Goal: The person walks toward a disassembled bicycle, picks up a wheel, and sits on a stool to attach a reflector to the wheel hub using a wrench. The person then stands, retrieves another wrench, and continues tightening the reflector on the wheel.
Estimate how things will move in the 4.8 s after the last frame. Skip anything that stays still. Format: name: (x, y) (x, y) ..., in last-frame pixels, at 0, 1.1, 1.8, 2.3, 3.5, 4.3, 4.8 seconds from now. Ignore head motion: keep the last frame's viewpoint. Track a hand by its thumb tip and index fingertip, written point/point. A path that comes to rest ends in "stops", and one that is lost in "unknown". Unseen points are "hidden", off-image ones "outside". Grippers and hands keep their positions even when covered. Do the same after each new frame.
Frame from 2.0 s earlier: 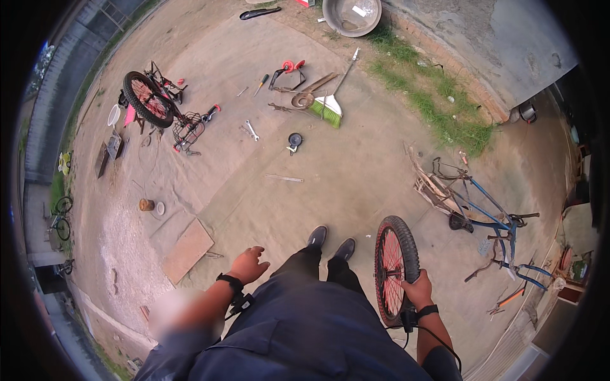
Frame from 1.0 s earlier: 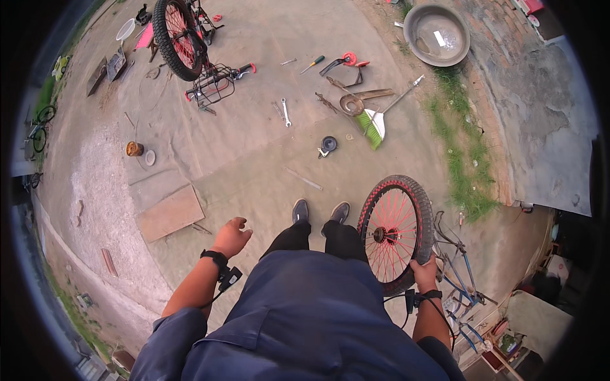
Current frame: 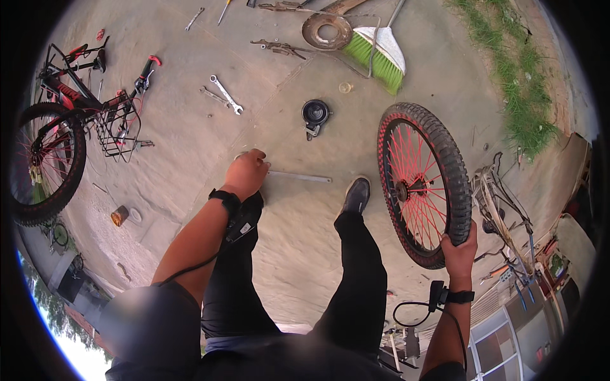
bicycle wheel with red spokes: (421, 186) (434, 190) (416, 174) hidden hidden hidden hidden
round black band brake with metal lever: (315, 114) (313, 118) (164, 194) (27, 166) hidden hidden hidden
left hand: (265, 166)/(261, 158) (301, 120)/(296, 119) (165, 206)/(171, 197) (41, 185)/(44, 158) unknown
right hand: (446, 235)/(460, 219) (468, 252)/(487, 236) (446, 202)/(463, 179) unknown

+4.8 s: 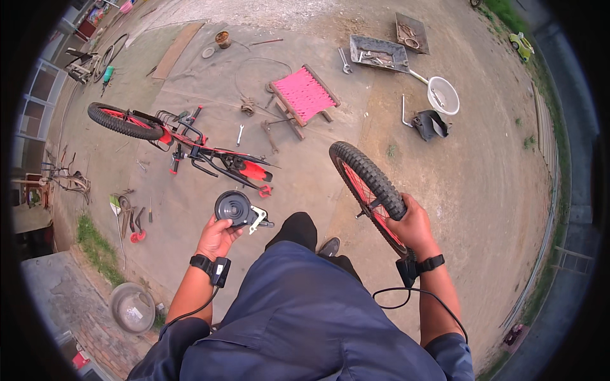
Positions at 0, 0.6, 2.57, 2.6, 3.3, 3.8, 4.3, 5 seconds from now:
bicycle wheel with red spokes: (371, 197) (331, 123) (230, 65) (230, 64) (238, 51) (234, 49) (227, 55) (207, 52)
round black band brake with metal lever: (234, 209) (267, 225) (293, 207) (293, 206) (287, 209) (289, 205) (289, 203) (306, 165)
left hand: (230, 221)/(230, 207) (269, 237)/(261, 227) (305, 211)/(293, 214) (304, 209)/(292, 212) (299, 213)/(287, 215) (299, 208)/(289, 210) (300, 206)/(289, 209) (319, 159)/(308, 171)
right hand: (388, 216)/(399, 199) (344, 121)/(343, 106) (232, 45)/(230, 39) (232, 45)/(229, 38) (237, 23)/(239, 20) (234, 22)/(235, 19) (226, 30)/(225, 27) (209, 31)/(197, 35)

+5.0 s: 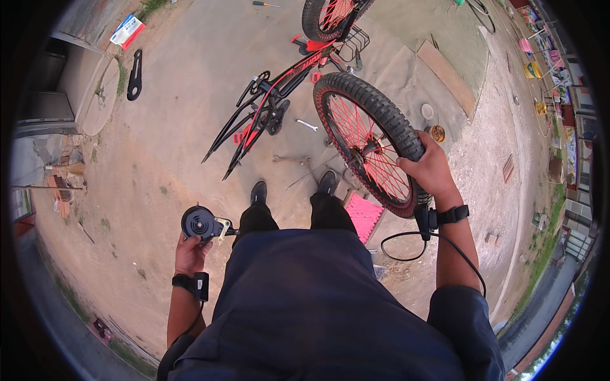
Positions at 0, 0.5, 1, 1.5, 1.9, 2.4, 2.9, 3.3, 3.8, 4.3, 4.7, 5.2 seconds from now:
bicycle wheel with red spokes: (373, 145) (348, 153) (255, 204) (265, 203) (258, 208) (245, 209) (247, 211) (262, 223) (270, 232) (278, 230) (268, 230) (268, 230)
round black band brake with metal lever: (200, 223) (217, 232) (223, 263) (238, 282) (231, 270) (217, 247) (212, 245) (217, 254) (223, 255) (239, 230) (240, 225) (239, 224)
left hand: (199, 238)/(196, 222) (218, 246)/(213, 232) (229, 274)/(221, 265) (246, 289)/(241, 285) (238, 279)/(233, 272) (225, 255)/(220, 249) (221, 251)/(214, 247) (227, 259)/(219, 255) (231, 258)/(224, 254) (246, 236)/(237, 232) (249, 230)/(236, 228) (248, 230)/(232, 228)
right hand: (402, 160)/(411, 136) (391, 164)/(393, 136) (323, 182)/(295, 169) (299, 205)/(279, 203) (285, 212)/(268, 208) (272, 217)/(260, 204) (253, 219)/(240, 218) (247, 220)/(235, 220) (253, 216)/(237, 217) (261, 221)/(253, 215) (265, 218)/(248, 210) (252, 208)/(245, 209)

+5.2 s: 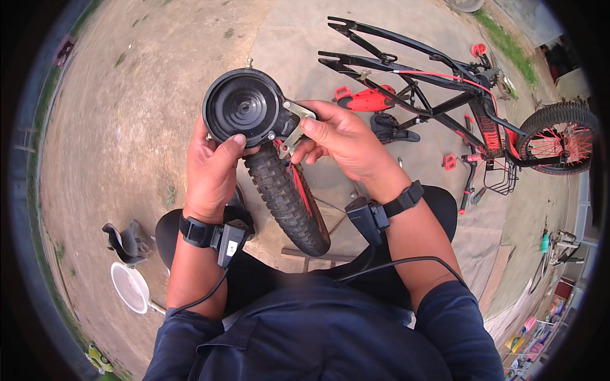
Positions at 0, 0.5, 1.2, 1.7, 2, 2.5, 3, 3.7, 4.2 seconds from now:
bicycle wheel with red spokes: (281, 181) (281, 181) (257, 171) (252, 174) (251, 172) (249, 168) (249, 164) (245, 164) (240, 167)
round black band brake with metal lever: (246, 108) (293, 87) (329, 124) (329, 141) (317, 148) (297, 150) (294, 148) (296, 147) (299, 145)
left hand: (238, 136)/(229, 100) (237, 124)/(223, 98) (238, 131)/(208, 116) (234, 133)/(203, 114) (240, 132)/(210, 116) (246, 131)/(216, 115) stops
right hand: (305, 120)/(286, 112) (352, 105)/(333, 92) (370, 142)/(357, 131) (347, 154)/(348, 146) (332, 157)/(334, 151) (308, 158)/(312, 148) (298, 162)/(304, 153) (307, 157)/(312, 148) (314, 151)/(318, 144)

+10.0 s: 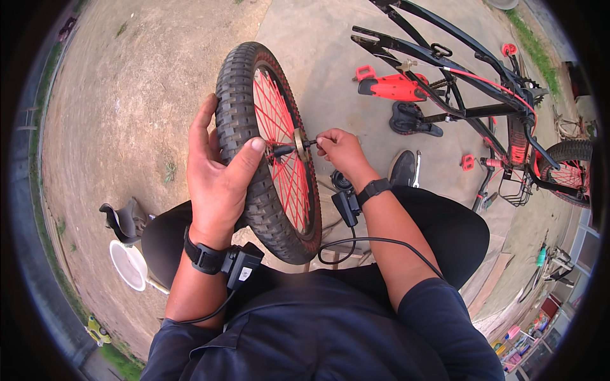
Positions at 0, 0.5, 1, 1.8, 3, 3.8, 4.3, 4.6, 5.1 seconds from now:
bicycle wheel with red spokes: (269, 152) (271, 152) (273, 152) (246, 157) (248, 154) (329, 152) (337, 142) stops
left hand: (260, 139)/(216, 100) (263, 139)/(218, 100) (262, 138)/(217, 101) (195, 154)/(174, 124) (214, 150)/(188, 111) (286, 158)/(283, 149) (290, 151)/(293, 157) stops
right hand: (318, 140)/(317, 141) (318, 141)/(317, 140) (317, 136)/(322, 147) (301, 148)/(297, 141) (308, 148)/(308, 143) (349, 162)/(377, 101) (361, 157)/(385, 97) (364, 154)/(386, 98) (365, 153)/(386, 98)

